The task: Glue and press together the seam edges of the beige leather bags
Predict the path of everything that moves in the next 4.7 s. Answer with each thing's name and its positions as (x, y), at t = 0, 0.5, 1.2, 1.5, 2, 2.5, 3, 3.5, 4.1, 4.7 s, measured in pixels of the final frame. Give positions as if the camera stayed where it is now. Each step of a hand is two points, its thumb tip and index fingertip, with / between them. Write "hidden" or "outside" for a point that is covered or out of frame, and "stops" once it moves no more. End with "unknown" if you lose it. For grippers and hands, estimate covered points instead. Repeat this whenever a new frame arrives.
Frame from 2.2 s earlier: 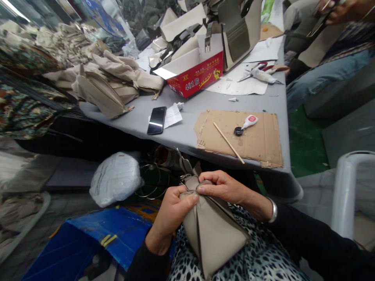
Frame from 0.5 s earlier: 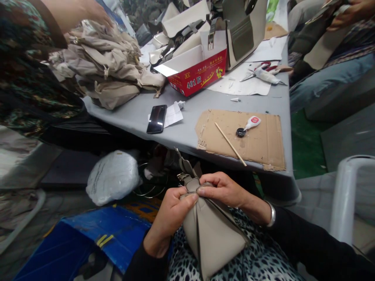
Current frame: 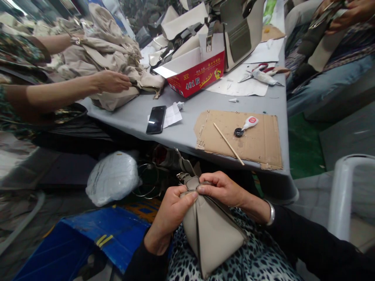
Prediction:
beige leather bag: (212, 226) (218, 231) (210, 232) (214, 233) (214, 227) (173, 227) (193, 235) (145, 260) (204, 218) (211, 217)
left hand: (199, 194)/(201, 198) (211, 201)/(208, 208) (201, 200)/(203, 208) (205, 205)/(207, 206) (190, 203)/(196, 198) (144, 241)/(147, 236) (193, 226)/(191, 231) outside (140, 203)/(163, 190) (170, 217)/(179, 196)
right hand: (197, 190)/(204, 194) (211, 193)/(218, 200) (201, 197)/(211, 197) (206, 198)/(207, 194) (204, 191)/(204, 191) (207, 168)/(199, 158) (140, 218)/(163, 213) (138, 232)/(149, 227) (169, 181)/(179, 184) (179, 176)/(186, 181)

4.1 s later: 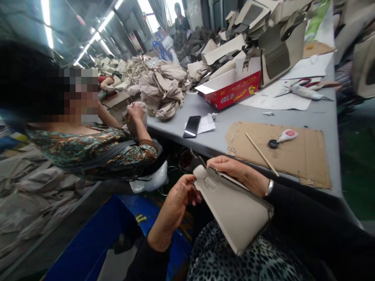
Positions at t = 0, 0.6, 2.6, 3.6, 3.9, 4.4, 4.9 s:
beige leather bag: (236, 208) (243, 209) hidden hidden (250, 186) (253, 188) (255, 190)
wooden glue stick: (261, 154) (261, 154) (258, 150) (331, 145) (320, 147) (322, 149) (340, 146)
left hand: (185, 181)/(199, 180) (207, 198)/(212, 186) unknown
right hand: (208, 169)/(214, 176) (216, 168)/(219, 176) (262, 158)/(263, 160) (321, 144)/(308, 143) (312, 149)/(301, 150) (304, 147)/(302, 148) (320, 144)/(318, 144)

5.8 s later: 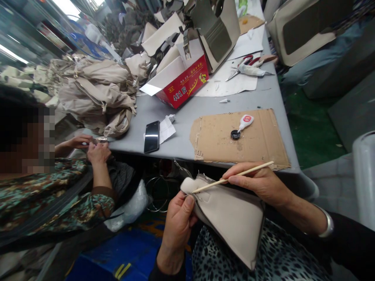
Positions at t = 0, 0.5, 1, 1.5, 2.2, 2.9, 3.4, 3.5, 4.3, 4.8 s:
beige leather bag: (230, 219) (227, 221) (226, 229) (226, 232) (227, 205) (232, 206) (233, 206) (234, 207) (234, 210) (233, 211)
wooden glue stick: (233, 178) (230, 183) (239, 201) (244, 212) (278, 142) (288, 144) (261, 164) (260, 164) (254, 166) (246, 171)
left hand: (194, 194)/(198, 192) (189, 196)/(194, 196) (189, 197)/(194, 196) (190, 199)/(193, 193) (201, 184)/(198, 180) (205, 181)/(208, 177) (208, 180)/(212, 177) (209, 181)/(212, 177) (208, 184)/(213, 179) (206, 184)/(211, 180)
right hand: (227, 179)/(224, 179) (223, 187)/(219, 188) (233, 211)/(221, 212) (244, 221)/(230, 224) (264, 142)/(258, 139) (268, 144)/(262, 141) (251, 166)/(246, 166) (251, 167)/(245, 167) (247, 168)/(244, 168) (242, 173)/(238, 173)

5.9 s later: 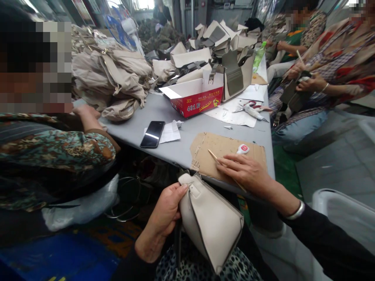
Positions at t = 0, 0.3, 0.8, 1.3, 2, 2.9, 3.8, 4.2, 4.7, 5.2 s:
beige leather bag: (210, 219) (207, 238) (207, 257) (209, 261) (211, 258) (212, 265) (216, 265) (217, 260) (218, 257) (216, 257)
left hand: (192, 185)/(190, 194) (191, 194)/(195, 196) (201, 212)/(205, 210) (203, 214)/(208, 210) (205, 212)/(208, 210) (196, 213)/(197, 209) (204, 218)/(204, 210) (206, 216)/(205, 209) (203, 213)/(203, 208) (203, 212)/(203, 207)
right hand: (230, 172)/(216, 169) (214, 189)/(201, 183) (206, 208)/(203, 208) (209, 216)/(203, 213) (205, 213)/(206, 214) (198, 210)/(203, 217) (203, 218)/(206, 217) (206, 214)/(208, 216) (208, 210)/(210, 218) (206, 209)/(209, 217)

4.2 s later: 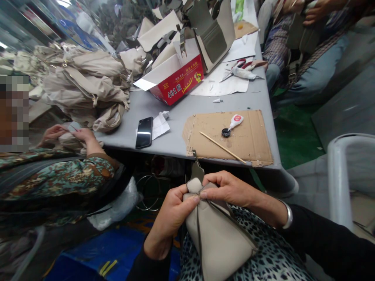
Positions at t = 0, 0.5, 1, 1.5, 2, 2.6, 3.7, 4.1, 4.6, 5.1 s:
beige leather bag: (218, 233) (219, 230) (218, 230) (217, 231) (217, 232) (215, 237) (211, 256) outside outside (206, 266)
left hand: (202, 197)/(204, 190) (200, 194)/(203, 189) (200, 194)/(203, 188) (200, 194)/(203, 190) (198, 195)/(201, 190) (200, 198)/(201, 191) (190, 206)/(193, 199) (220, 259)/(213, 256) (198, 241)/(196, 241) (184, 212)/(187, 203)
right hand: (199, 196)/(207, 196) (200, 193)/(209, 197) (200, 192)/(207, 197) (199, 193)/(207, 197) (200, 195)/(205, 198) (200, 200)/(203, 201) (184, 215)/(196, 205) (205, 254)/(220, 240) (191, 240)/(200, 223) (181, 219)/(190, 211)

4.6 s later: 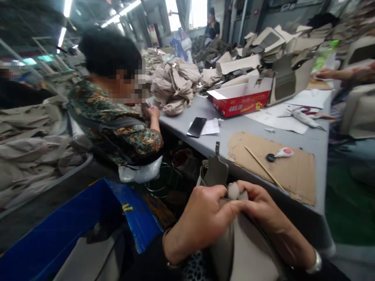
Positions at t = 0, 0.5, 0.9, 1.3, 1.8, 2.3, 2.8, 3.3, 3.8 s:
beige leather bag: (249, 242) (232, 234) (235, 228) (235, 227) (237, 227) (236, 229) (231, 233) stops
left hand: (245, 203)/(234, 210) (226, 188)/(221, 188) (225, 183)/(223, 186) (227, 187)/(225, 185) (229, 189)/(228, 188) (232, 191)/(233, 191) (227, 193)/(229, 194) (227, 192)/(230, 193) (230, 193)/(230, 195)
right hand: (234, 204)/(236, 202) (223, 190)/(226, 193) (226, 191)/(227, 190) (227, 189)/(229, 189) (230, 186)/(230, 190) (233, 189)/(234, 193) (233, 191)/(233, 194) (227, 190)/(235, 194) (227, 191)/(234, 197)

